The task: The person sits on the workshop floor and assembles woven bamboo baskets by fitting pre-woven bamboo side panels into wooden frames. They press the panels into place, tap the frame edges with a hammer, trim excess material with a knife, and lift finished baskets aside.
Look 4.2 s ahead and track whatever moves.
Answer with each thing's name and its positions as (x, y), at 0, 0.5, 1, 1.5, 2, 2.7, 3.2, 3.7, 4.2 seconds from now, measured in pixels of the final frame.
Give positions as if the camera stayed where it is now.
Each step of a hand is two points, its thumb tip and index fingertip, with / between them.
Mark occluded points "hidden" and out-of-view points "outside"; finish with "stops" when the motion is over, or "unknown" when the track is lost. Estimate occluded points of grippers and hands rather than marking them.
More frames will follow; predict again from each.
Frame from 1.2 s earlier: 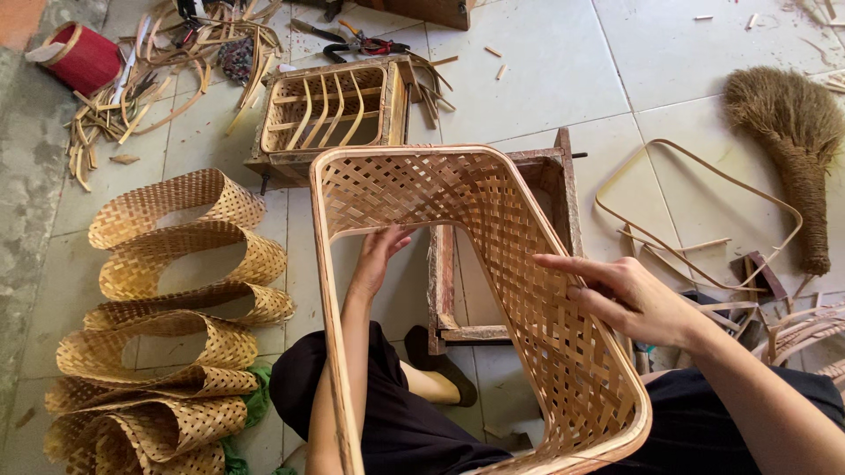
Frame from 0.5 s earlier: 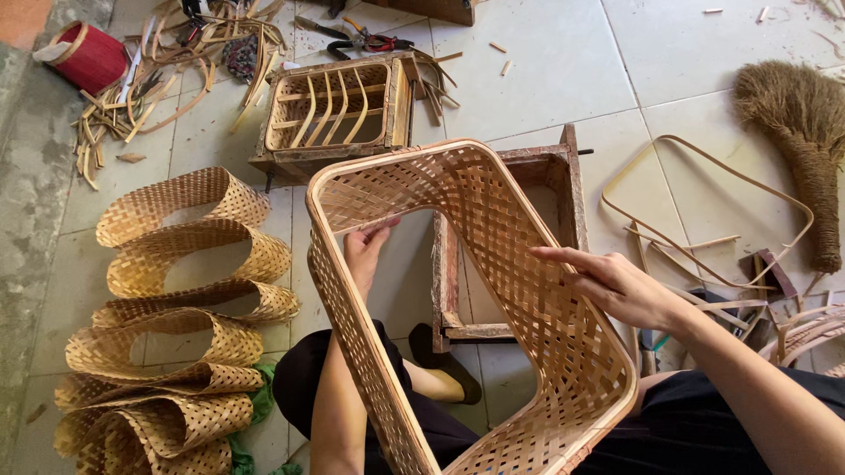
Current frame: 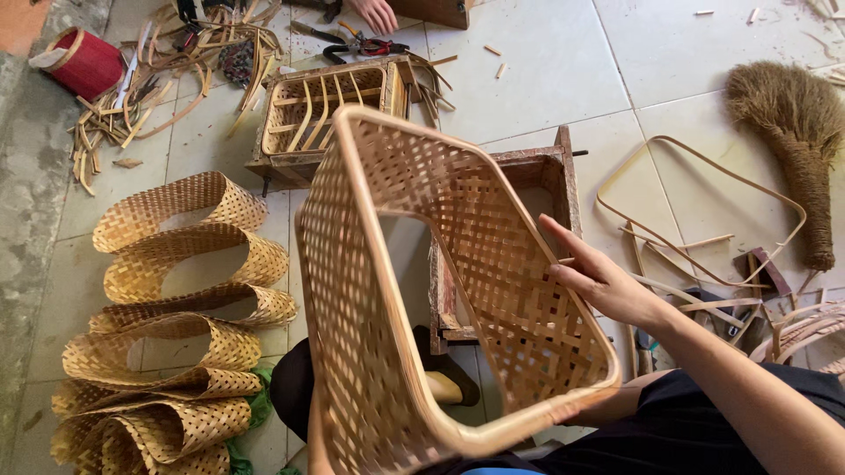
rectangular woven bamboo basket with rims: (442, 290) (467, 250) (523, 213) (592, 267) (572, 286) (562, 261) (561, 270) (580, 244) (518, 188)
left hand: (376, 238)/(379, 230) (376, 217)/(381, 218) (367, 213)/(369, 224) (407, 292)/(423, 275) (420, 296)/(440, 284) (423, 312)/(440, 303) (430, 314)/(445, 307) (465, 313)/(476, 309) (464, 305)/(470, 298)
right hand: (551, 270)/(538, 216) (566, 297)/(550, 276) (583, 275)/(562, 254) (709, 204)/(684, 171) (710, 199)/(682, 171) (717, 203)/(683, 178) (723, 192)/(684, 170) (710, 177)/(669, 161) (672, 162)/(638, 154)

